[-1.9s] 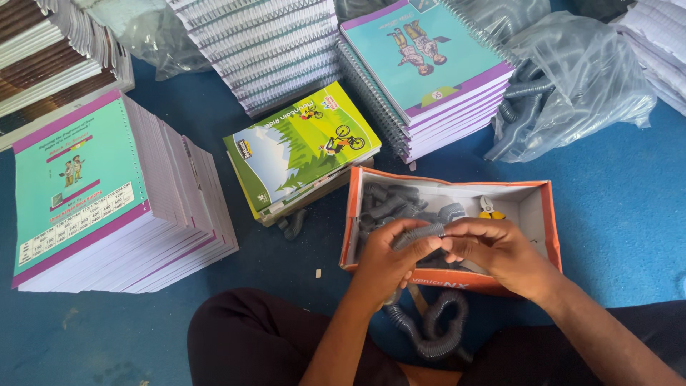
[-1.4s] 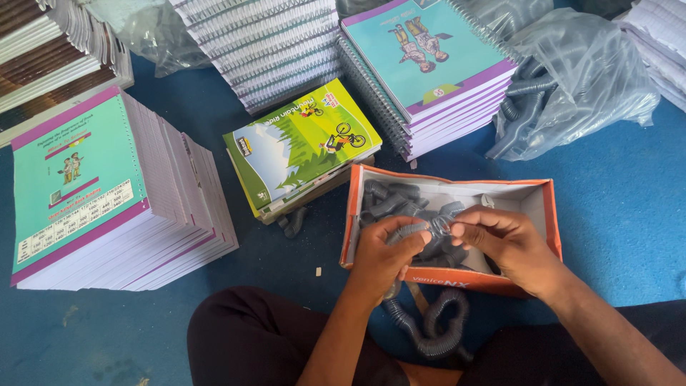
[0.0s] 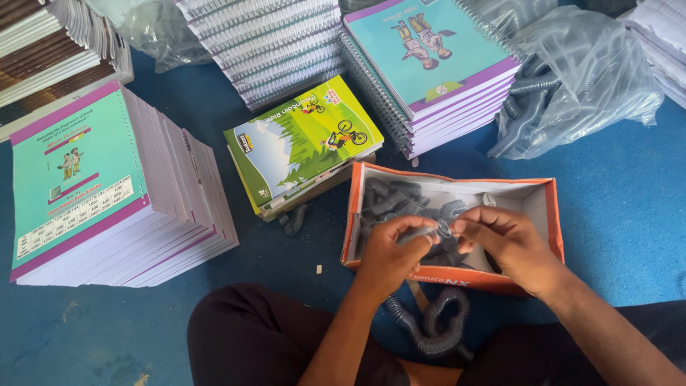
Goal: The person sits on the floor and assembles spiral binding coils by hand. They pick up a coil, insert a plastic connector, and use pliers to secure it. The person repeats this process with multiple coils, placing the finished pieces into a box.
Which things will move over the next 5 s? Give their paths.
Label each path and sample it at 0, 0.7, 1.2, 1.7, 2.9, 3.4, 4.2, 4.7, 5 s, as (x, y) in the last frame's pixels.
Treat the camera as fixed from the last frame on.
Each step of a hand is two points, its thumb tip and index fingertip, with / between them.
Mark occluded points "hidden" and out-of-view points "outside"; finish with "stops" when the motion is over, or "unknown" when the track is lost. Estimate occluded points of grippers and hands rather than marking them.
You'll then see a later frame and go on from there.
right hand: (462, 229)/(451, 231) (456, 242)/(450, 236) (450, 244)/(445, 239) (452, 246)/(448, 237) (463, 233)/(460, 226) (449, 250)/(443, 225) (450, 243)/(445, 224) (448, 258)/(438, 228) (456, 250)/(451, 224)

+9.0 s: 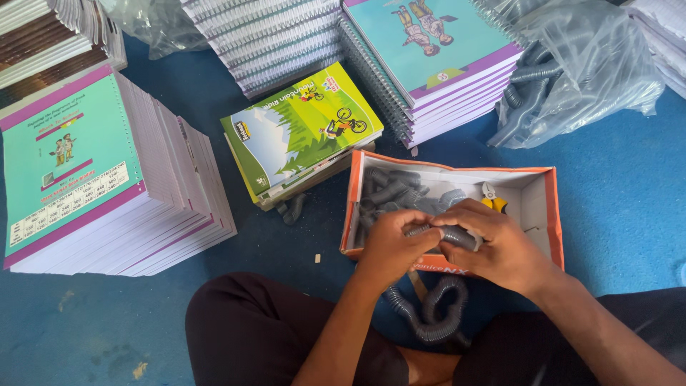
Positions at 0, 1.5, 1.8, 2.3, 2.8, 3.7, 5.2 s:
right hand: (445, 254)/(433, 222) (447, 256)/(434, 222) (454, 245)/(446, 220) (457, 248)/(446, 219) (453, 248)/(441, 224) (445, 257)/(434, 228) (451, 237)/(441, 225)

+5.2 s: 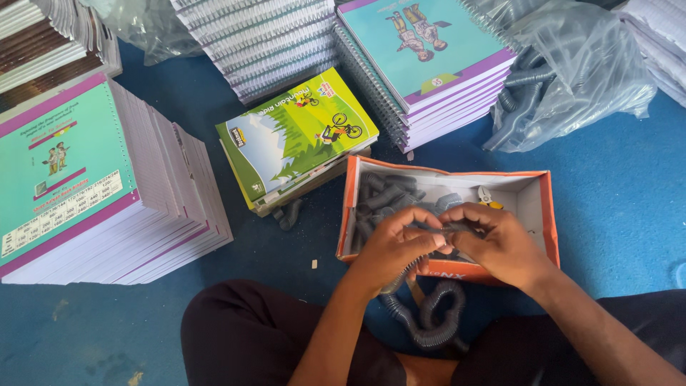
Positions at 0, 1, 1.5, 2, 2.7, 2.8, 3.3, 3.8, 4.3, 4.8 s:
yellow and black pliers: (491, 205) (485, 214) (483, 210) (443, 222) (443, 234) (443, 235) (479, 211) (478, 215) (461, 234) (461, 234)
left hand: (438, 241)/(438, 229) (392, 203)/(394, 206) (396, 204)/(398, 204) (395, 202)/(396, 203) (402, 209)/(404, 207) (402, 209)/(404, 207) (400, 210)/(396, 210) (396, 204)/(389, 212) (392, 191)/(403, 199) (401, 200)/(418, 187)
right hand: (446, 239)/(436, 227) (473, 247)/(495, 235) (469, 228)/(496, 228) (452, 243)/(452, 214) (444, 247)/(452, 232) (444, 247)/(455, 235) (476, 224)/(487, 213) (474, 224)/(480, 204) (438, 245)/(435, 220) (423, 273)/(414, 257)

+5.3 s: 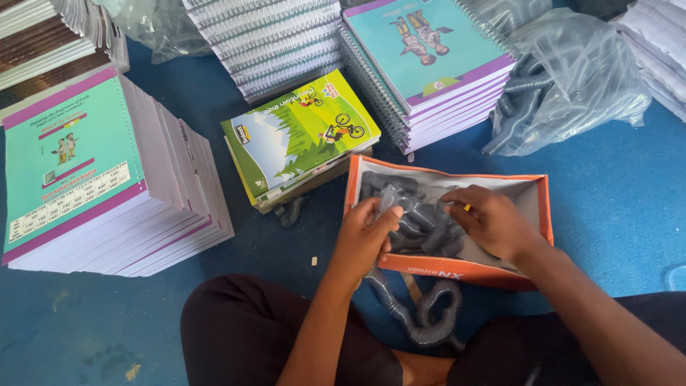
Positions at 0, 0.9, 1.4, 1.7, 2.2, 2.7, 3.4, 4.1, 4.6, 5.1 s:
left hand: (400, 210)/(398, 210) (397, 208)/(399, 210) (398, 208)/(400, 209) (399, 208)/(399, 210) (399, 209)/(400, 211) (401, 209)/(401, 214) (405, 214)/(404, 216) (410, 218)/(400, 208) (422, 221)/(425, 232) (424, 229)/(422, 213)
right hand: (448, 212)/(444, 199) (448, 197)/(444, 202) (457, 184)/(449, 192) (455, 189)/(451, 200) (450, 200)/(448, 201) (462, 199)/(462, 200) (458, 190)/(452, 186) (431, 199)/(419, 191) (443, 242)/(433, 221) (446, 227)/(436, 218)

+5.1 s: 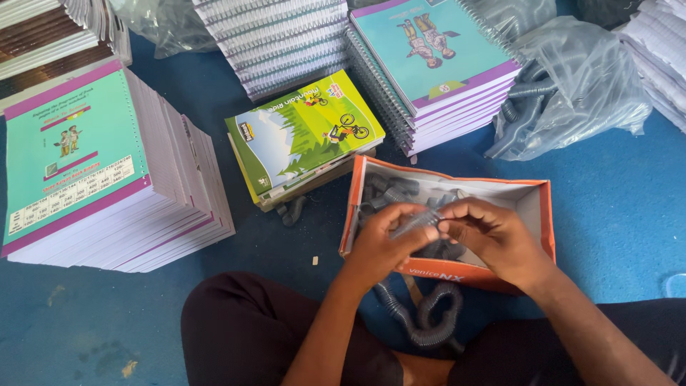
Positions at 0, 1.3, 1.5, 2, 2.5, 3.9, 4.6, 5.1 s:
right hand: (450, 231)/(439, 221) (452, 221)/(445, 220) (452, 220)/(445, 218) (442, 232)/(438, 228) (437, 237)/(431, 233) (453, 221)/(445, 222) (438, 240)/(430, 233) (456, 226)/(448, 224)

